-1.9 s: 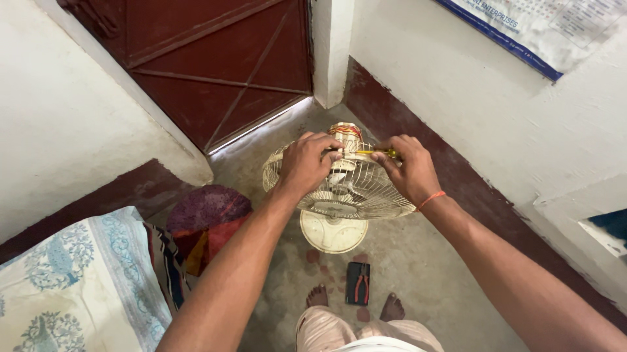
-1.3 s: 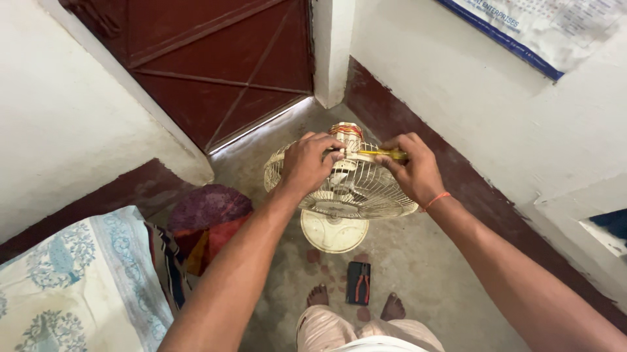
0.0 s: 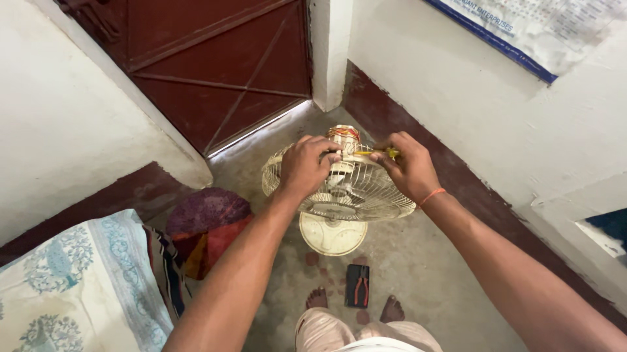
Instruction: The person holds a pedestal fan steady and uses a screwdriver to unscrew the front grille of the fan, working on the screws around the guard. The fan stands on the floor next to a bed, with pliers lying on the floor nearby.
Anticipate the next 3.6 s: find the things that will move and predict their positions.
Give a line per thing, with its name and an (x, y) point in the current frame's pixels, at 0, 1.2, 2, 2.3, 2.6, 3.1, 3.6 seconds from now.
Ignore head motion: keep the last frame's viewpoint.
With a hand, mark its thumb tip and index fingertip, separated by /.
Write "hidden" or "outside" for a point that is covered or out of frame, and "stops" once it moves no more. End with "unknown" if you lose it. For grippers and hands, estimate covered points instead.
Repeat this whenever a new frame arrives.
yellow screwdriver: (377, 154) (378, 157) (377, 157) (377, 158) (377, 158) (378, 159) (403, 147)
left hand: (338, 157)/(340, 149) (340, 158)/(342, 150) (340, 158)/(341, 150) (341, 158)/(342, 150) (341, 159)/(342, 151) (340, 159)/(341, 151) (343, 134)/(341, 127)
right hand: (371, 157)/(379, 150) (372, 160)/(376, 151) (371, 155)/(376, 152) (372, 155)/(375, 155) (373, 153)/(376, 159) (372, 154)/(374, 164) (400, 136)/(388, 146)

